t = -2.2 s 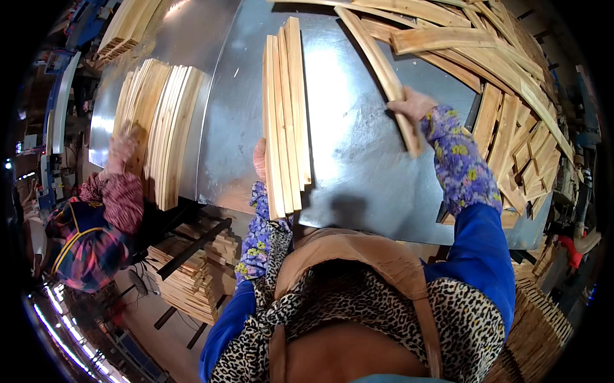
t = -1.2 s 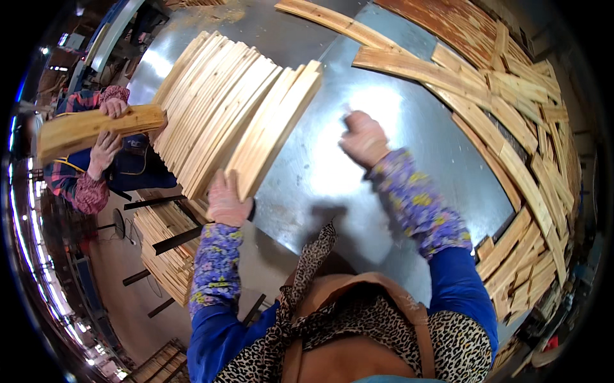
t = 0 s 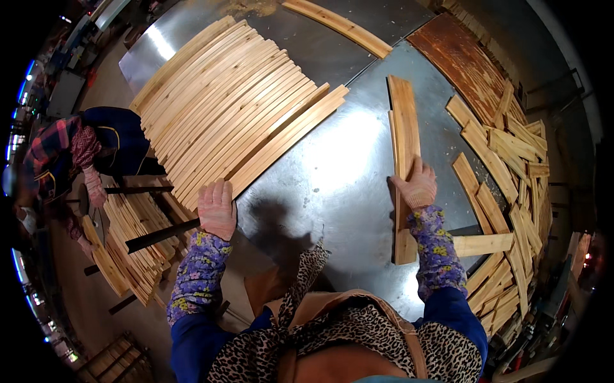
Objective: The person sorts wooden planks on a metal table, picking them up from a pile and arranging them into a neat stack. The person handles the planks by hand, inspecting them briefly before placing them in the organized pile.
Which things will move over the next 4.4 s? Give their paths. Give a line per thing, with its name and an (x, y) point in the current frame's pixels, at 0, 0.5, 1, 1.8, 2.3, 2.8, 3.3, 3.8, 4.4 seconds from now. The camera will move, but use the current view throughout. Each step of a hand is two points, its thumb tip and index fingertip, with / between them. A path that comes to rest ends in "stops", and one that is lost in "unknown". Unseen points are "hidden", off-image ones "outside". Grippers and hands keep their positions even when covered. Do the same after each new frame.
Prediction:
small bundle of pale wooden planks: (280, 142) (268, 147) (257, 135) hidden hidden hidden hidden hidden hidden
stack of pale wooden planks: hidden hidden hidden hidden hidden hidden (426, 204) (400, 220) (425, 213)
broad tan wooden plank: (406, 163) (406, 123) (406, 123) (454, 223) (432, 191) (468, 228) (432, 207) hidden hidden
short pale wooden plank: (475, 245) (475, 245) (475, 245) (461, 358) outside hidden hidden hidden hidden
pale wooden plank: hidden hidden hidden hidden hidden hidden (503, 240) (483, 209) (435, 216)
left hand: (232, 203)/(228, 183) (237, 192)/(225, 167) (198, 151)/(194, 137) (417, 232)/(420, 209) (408, 222)/(405, 209) (448, 267)/(445, 252) (409, 257)/(399, 232) (387, 274)/(384, 236) (409, 267)/(400, 242)
right hand: (396, 174)/(420, 155) (319, 84)/(328, 78) (239, 186)/(258, 155) (428, 347)/(430, 348) (404, 373)/(397, 375) (409, 372)/(407, 374) (464, 336)/(471, 335) (489, 233)/(494, 217) (497, 251)/(505, 234)

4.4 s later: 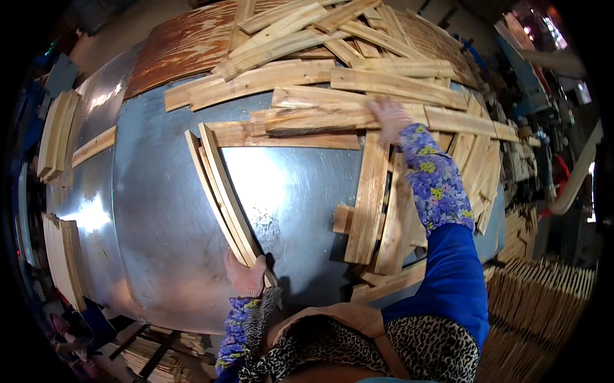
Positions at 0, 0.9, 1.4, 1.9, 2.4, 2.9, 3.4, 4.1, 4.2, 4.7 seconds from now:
stack of pale wooden planks: (224, 206) (218, 204) (219, 211) (183, 251) (160, 292) (176, 290) (185, 288) (183, 279) (183, 278) (179, 297)
knotty wooden plank: (341, 118) (219, 194) (219, 202) (179, 249) (159, 294) hidden hidden hidden hidden hidden
yellowish wooden plank: (278, 51) (266, 54) (249, 46) (244, 95) (157, 200) (179, 289) hidden hidden hidden hidden
tan wooden plank: hidden hidden hidden hidden (261, 271) (261, 271) (287, 255) (181, 302) (181, 298) hidden
left hand: (261, 259)/(233, 248) (256, 265)/(232, 252) (247, 270)/(231, 267) (220, 284)/(214, 275) (193, 320)/(184, 313) (208, 307)/(188, 309) (217, 306)/(181, 304) (222, 307)/(184, 303) (222, 310)/(184, 304) (170, 313)/(181, 286)
right hand: (370, 133)/(358, 107) (281, 65)/(264, 48) (258, 66)/(241, 45) (231, 107)/(227, 72) (118, 201)/(127, 175) (197, 219)/(189, 200) (260, 304)/(255, 288) (225, 279)/(221, 269) (235, 229)/(230, 215) (235, 193)/(219, 151)

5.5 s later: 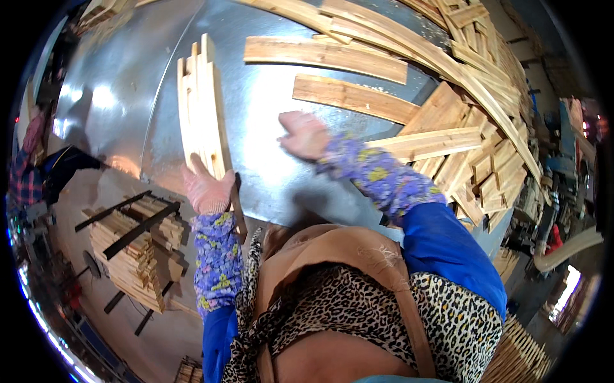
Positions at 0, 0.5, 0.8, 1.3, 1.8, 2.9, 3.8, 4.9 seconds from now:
stack of pale wooden planks: (204, 129) (206, 124) (211, 120) (210, 144) (210, 144) (210, 144) (210, 144) (210, 101)
wide reddish-streaked plank: (326, 56) (372, 45) (286, 116) (254, 118) (160, 173) (282, 361) hidden hidden
brownish wooden plank: (357, 98) (357, 98) (357, 98) (357, 98) (313, 49) hidden hidden hidden
left hand: (229, 174)/(191, 155) (229, 168)/(195, 147) (227, 163)/(195, 140) (218, 104)/(239, 80) (171, 215)/(136, 210) (288, 363)/(291, 360) (205, 305)/(195, 312) (230, 163)/(187, 143)
right hand: (283, 142)/(285, 124) (383, 19)/(354, 16) (295, 76)/(270, 87) (262, 105)/(265, 99) (342, 63)/(341, 40) (304, 90)/(312, 96) (286, 137)/(291, 116) (391, 61)/(401, 29)

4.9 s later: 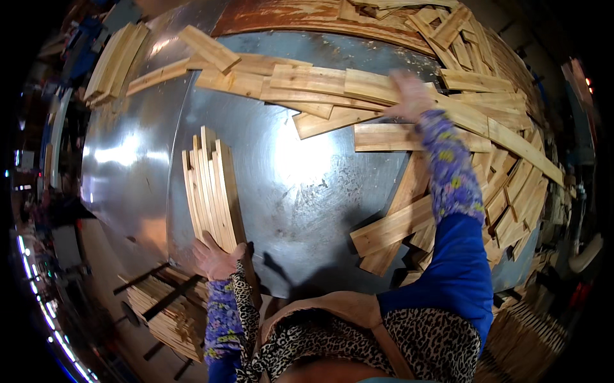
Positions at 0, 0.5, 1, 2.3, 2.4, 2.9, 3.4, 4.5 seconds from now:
stack of pale wooden planks: (213, 199) (216, 227) (211, 224) (221, 228) stops
pair of tan wooden planks: (350, 86) (304, 192) (232, 214) hidden hidden hidden hidden hidden
pale wooden plank: hidden hidden (415, 135) (371, 139) (365, 169) (298, 195) (240, 199) hidden
light knotty wooden plank: hidden hidden hidden hidden (394, 190) (355, 197) (305, 214) (170, 237)
left hand: (243, 250)/(202, 237) (296, 222)/(292, 213) (268, 272)/(244, 250) (294, 248)/(278, 235) (353, 230)/(337, 215) (311, 212)/(285, 202) (284, 233)/(268, 207) (288, 250)/(288, 238)
right hand: (374, 121)/(376, 79) (322, 205)/(317, 202) (244, 251)/(254, 225) (410, 162)/(403, 135) (391, 193)/(390, 175) (358, 206)/(364, 190) (342, 213)/(336, 190) (282, 137)/(289, 100)

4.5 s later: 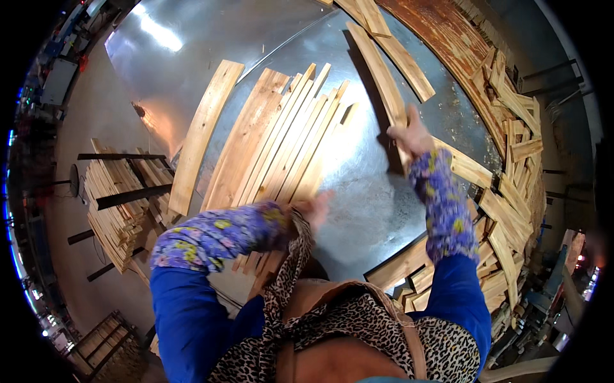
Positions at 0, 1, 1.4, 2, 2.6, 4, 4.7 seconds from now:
stack of pale wooden planks: (278, 158) (296, 178) (346, 104) (271, 187) (269, 182) (260, 172) (270, 157)
tan wooden plank: hidden hidden hidden (465, 182) (465, 182) (465, 182) (443, 166)
left hand: (326, 230)/(332, 219) (262, 166)/(262, 134) (255, 60)/outside (225, 197)/(228, 185) (256, 216)/(234, 189) (216, 156)/(210, 143) (380, 158)/(383, 136)
right hand: (388, 133)/(409, 108) (324, 187)/(336, 165) (401, 115)/(427, 81) (293, 229)/(314, 205) (318, 110)/(328, 92) (273, 209)/(309, 196) (462, 208)/(476, 187)

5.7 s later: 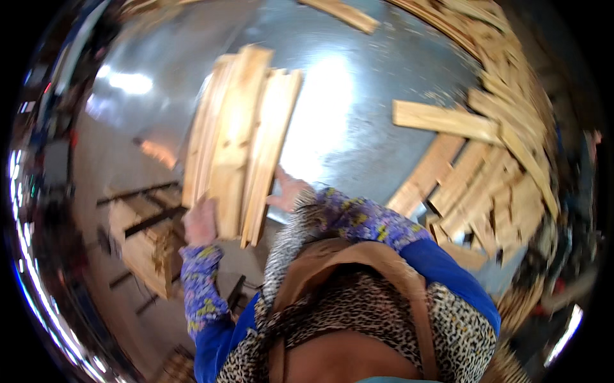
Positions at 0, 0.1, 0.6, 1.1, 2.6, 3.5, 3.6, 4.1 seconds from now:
tan wooden plank: (238, 139) (226, 149) (224, 142) (224, 142) hidden hidden hidden hidden
pale wooden plank: (446, 120) (446, 120) (416, 142) (409, 134) hidden hidden hidden hidden
reddish-brown wooden plank: (425, 174) (425, 174) (425, 174) (405, 159) hidden hidden hidden hidden
broad tan wooden plank: hidden hidden hidden hidden (489, 177) (429, 198) (411, 190) (290, 203)
orange-grained wooden plank: hidden hidden hidden hidden (463, 205) (463, 205) (463, 205) (436, 185)
left hand: (212, 201)/(206, 195) (203, 205)/(195, 197) (364, 181)/(361, 142) (400, 190)/(384, 163) (366, 190)/(355, 171) (413, 204)/(400, 190) (381, 207)/(367, 193) (376, 199)/(356, 177)
right hand: (277, 197)/(283, 163) (303, 185)/(302, 154) (387, 159)/(387, 135) (422, 146)/(434, 136) (464, 186)/(480, 182) (433, 230)/(435, 219) (457, 226)/(466, 210) (446, 204)/(441, 194)

